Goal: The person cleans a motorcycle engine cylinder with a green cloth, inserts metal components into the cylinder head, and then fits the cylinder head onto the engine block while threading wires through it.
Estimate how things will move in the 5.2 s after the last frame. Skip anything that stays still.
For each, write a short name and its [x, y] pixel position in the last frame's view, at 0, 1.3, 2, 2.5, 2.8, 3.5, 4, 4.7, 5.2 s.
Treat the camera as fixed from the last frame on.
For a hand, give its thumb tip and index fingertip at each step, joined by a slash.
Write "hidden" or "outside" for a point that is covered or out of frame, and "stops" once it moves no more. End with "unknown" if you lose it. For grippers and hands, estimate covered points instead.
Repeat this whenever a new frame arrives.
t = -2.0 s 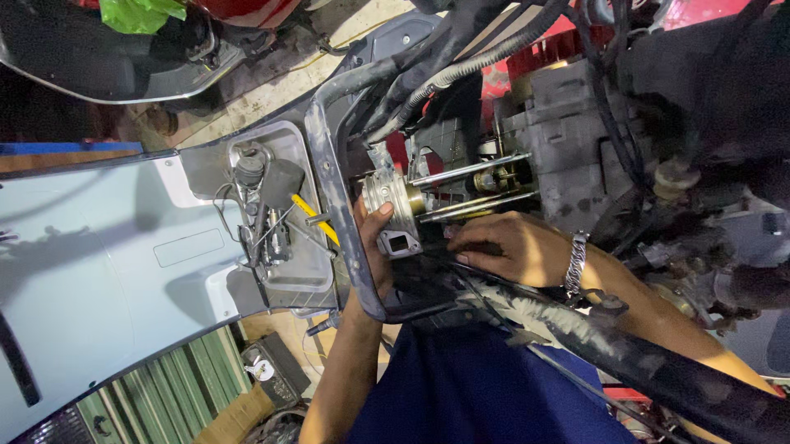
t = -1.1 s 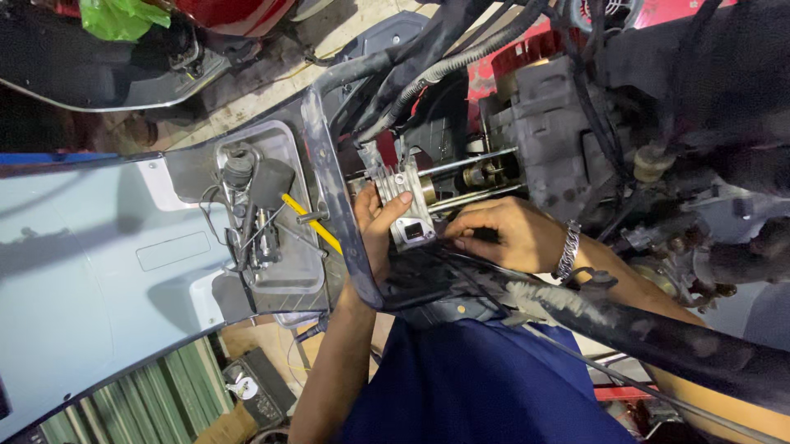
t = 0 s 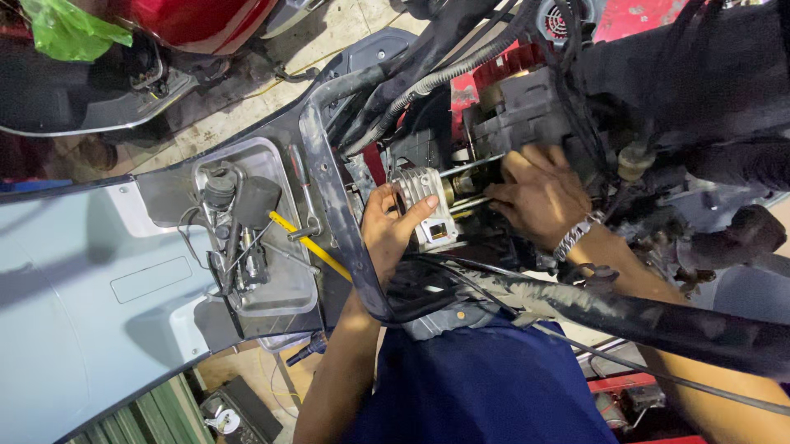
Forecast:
left hand: [427, 202]/[405, 185] [429, 203]/[409, 180] [432, 205]/[405, 181] [428, 212]/[406, 183] [426, 212]/[411, 185] [433, 209]/[419, 177] [432, 205]/[416, 174] [403, 222]/[422, 218] [410, 236]/[428, 224]
right hand: [496, 207]/[490, 188] [465, 214]/[461, 198] [471, 215]/[459, 199] [468, 214]/[460, 203] [463, 215]/[462, 203] [467, 215]/[470, 201] [466, 218]/[469, 205] [473, 215]/[466, 200] [469, 211]/[466, 197]

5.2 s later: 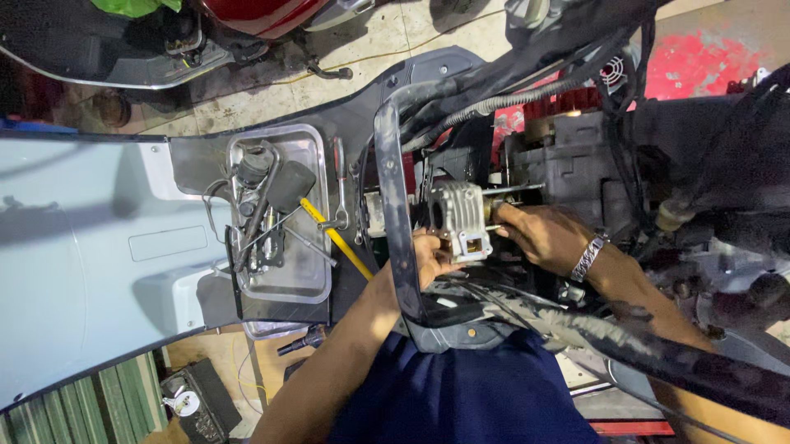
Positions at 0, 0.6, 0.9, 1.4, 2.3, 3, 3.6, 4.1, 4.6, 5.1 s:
silver finned engine cylinder: [463, 220] [461, 220] [467, 219] [480, 211] [483, 216] [491, 221] [486, 219] [488, 215] stops
left hand: [437, 246]/[454, 238] [442, 243]/[457, 227] [438, 237]/[444, 219] [483, 219]/[471, 198] [482, 223]/[476, 201] [491, 229]/[479, 212] [487, 224]/[476, 204] [489, 221]/[476, 200] [486, 222]/[475, 208] [489, 220]/[480, 203]
right hand: [502, 232]/[501, 219] [502, 230]/[502, 218] [506, 230]/[504, 219] [504, 228]/[501, 218] [612, 239]/[577, 210] [507, 278]/[503, 251] [499, 265]/[511, 234] [490, 273]/[505, 233] [492, 277]/[498, 233] [490, 275]/[488, 229]

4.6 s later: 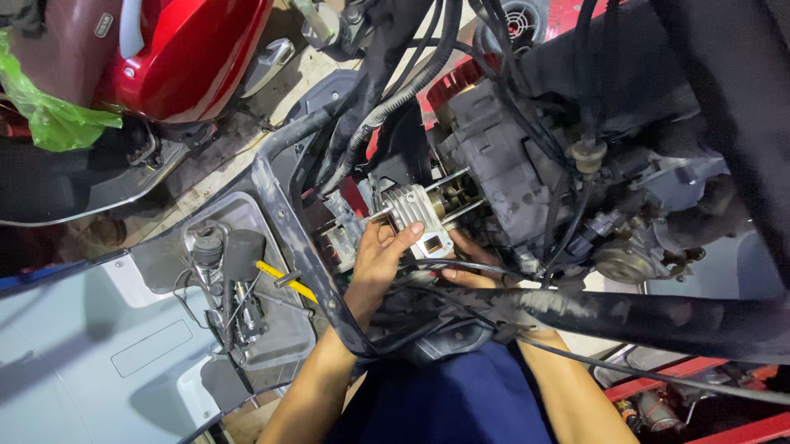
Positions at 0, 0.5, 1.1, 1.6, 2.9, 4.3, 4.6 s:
right hand: [450, 276]/[448, 229] [443, 275]/[435, 230] [447, 231]/[438, 240] [436, 265]/[428, 234] [439, 237]/[430, 247] [431, 261]/[449, 229] [433, 263]/[442, 234]

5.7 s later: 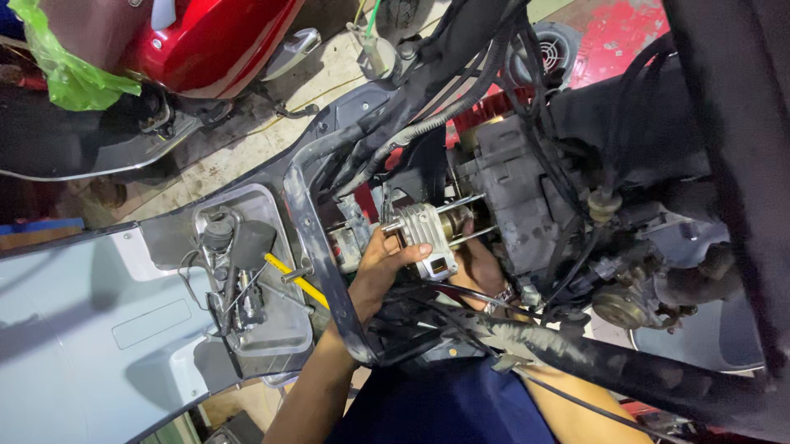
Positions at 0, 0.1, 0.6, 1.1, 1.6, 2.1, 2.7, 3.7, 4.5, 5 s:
silver finned engine cylinder: [427, 238] [429, 235] [432, 239] [438, 234] [445, 231] [449, 230] [446, 232] stops
left hand: [425, 249]/[421, 221] [428, 248]/[427, 222] [430, 250]/[427, 222] [437, 241]/[441, 231] [443, 241]/[447, 223] [444, 241]/[449, 228] [446, 242]/[450, 230] [439, 242]/[441, 233] stops
right hand: [470, 237]/[448, 235] [470, 236]/[448, 234] [468, 230]/[446, 230] [469, 228]/[446, 229] [470, 228]/[446, 229] [472, 227]/[446, 229] [473, 228]/[446, 230] stops

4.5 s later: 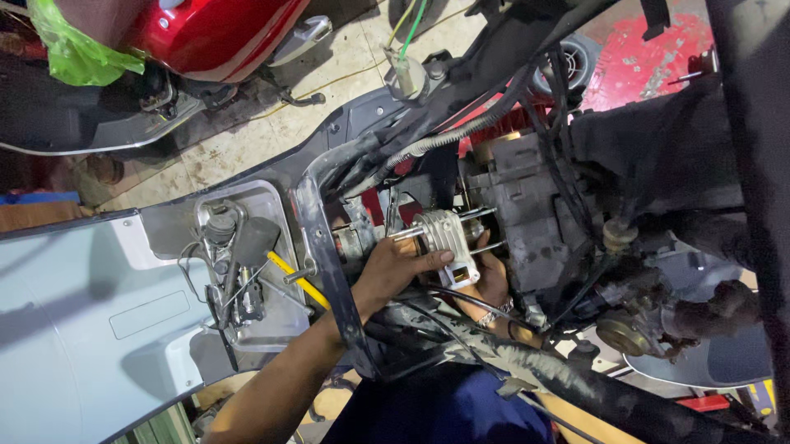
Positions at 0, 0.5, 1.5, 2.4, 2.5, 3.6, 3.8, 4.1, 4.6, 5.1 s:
left hand: [449, 261]/[447, 248] [445, 258]/[445, 247] [443, 263]/[448, 249] [391, 270]/[399, 261] [390, 267]/[401, 262] [410, 309]/[419, 268] [413, 312]/[420, 268] [416, 312]/[420, 267] [415, 307]/[420, 266] [415, 304]/[418, 264]
right hand: [488, 244]/[458, 244] [483, 243]/[453, 242] [473, 254]/[452, 245] [481, 294]/[474, 271] [480, 296]/[472, 272] [461, 302]/[455, 279] [469, 282]/[456, 265] [463, 275]/[453, 256] [466, 286]/[468, 258] [468, 287]/[483, 254]

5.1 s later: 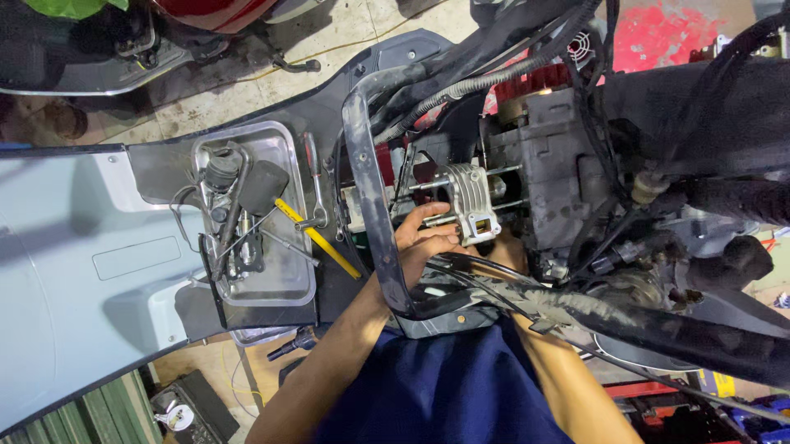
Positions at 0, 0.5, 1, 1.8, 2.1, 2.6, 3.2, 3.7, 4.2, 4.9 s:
thin metal rod: [248, 232] [248, 232] [248, 232] [248, 232] [248, 232] [244, 230] [377, 245] hidden hidden hidden
left hand: [449, 240]/[448, 206] [447, 232]/[446, 206] [439, 228]/[437, 217] [435, 235]/[433, 228] [330, 269]/[318, 255] [228, 236]/[230, 229] [345, 260]/[340, 265] [385, 249]/[391, 241] [424, 230]/[423, 226] [420, 230]/[419, 220]
right hand: [478, 247]/[490, 218] [484, 248]/[512, 218] [483, 245]/[523, 219] [488, 241]/[485, 216] [503, 240]/[493, 220] [511, 236]/[503, 221] [512, 245]/[508, 230] [519, 247]/[518, 228] [515, 250]/[516, 229] [510, 255]/[520, 243]

